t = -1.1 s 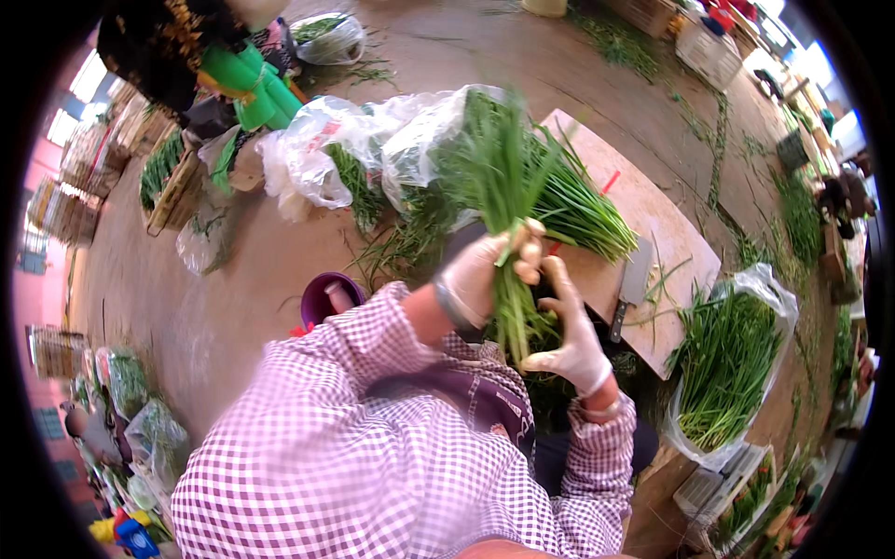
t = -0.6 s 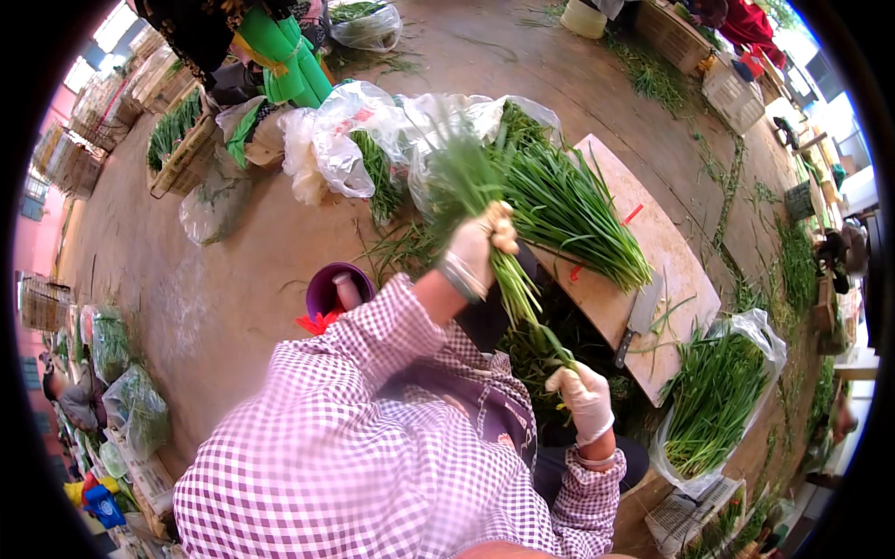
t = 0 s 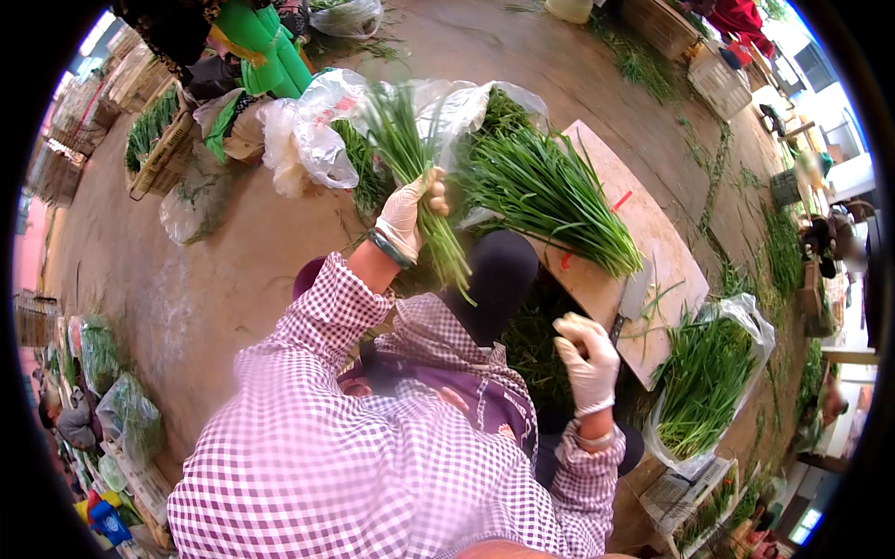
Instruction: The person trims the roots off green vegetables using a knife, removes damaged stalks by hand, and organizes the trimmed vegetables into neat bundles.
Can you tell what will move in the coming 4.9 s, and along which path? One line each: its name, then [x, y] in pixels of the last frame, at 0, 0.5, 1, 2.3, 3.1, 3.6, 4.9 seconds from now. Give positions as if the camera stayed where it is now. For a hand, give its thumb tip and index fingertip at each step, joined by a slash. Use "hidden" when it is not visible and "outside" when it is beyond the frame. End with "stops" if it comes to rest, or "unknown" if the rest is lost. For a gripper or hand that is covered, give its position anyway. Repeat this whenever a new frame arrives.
handful of long green chives: [415, 189] [475, 212] [484, 217] [504, 256] [494, 238] stops
left hand: [431, 170]/[442, 174] [503, 229]/[515, 216] [518, 230]/[518, 236] [537, 273]/[540, 288] [514, 239]/[517, 255] [518, 244]/[519, 261] [507, 240]/[511, 249]
right hand: [556, 343]/[567, 323] [539, 292]/[532, 283] [550, 301]/[547, 293] [573, 350]/[571, 350] [573, 353]/[590, 337] [548, 324]/[556, 321] [589, 354]/[586, 351]

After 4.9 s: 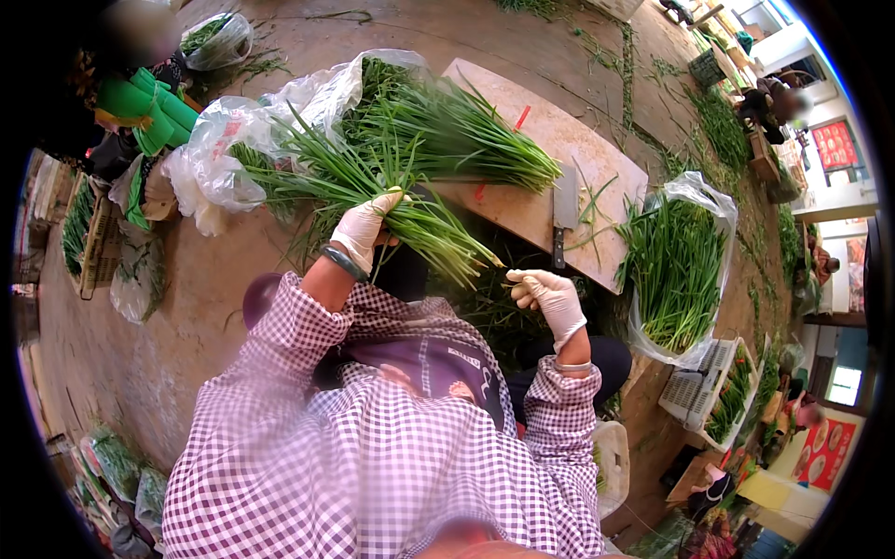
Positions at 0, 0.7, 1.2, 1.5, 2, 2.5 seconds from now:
handful of long green chives: [385, 200] [372, 196] [384, 200] [373, 194] [406, 208] [378, 188]
left hand: [395, 192]/[405, 200] [404, 190]/[413, 202] [402, 188]/[411, 199] [377, 177]/[386, 179] [425, 195]/[435, 201] [392, 172]/[409, 182]
right hand: [525, 275]/[521, 272] [459, 255]/[463, 250] [492, 251]/[496, 249] [549, 279]/[553, 280] [446, 275]/[433, 257] [496, 304]/[501, 302]

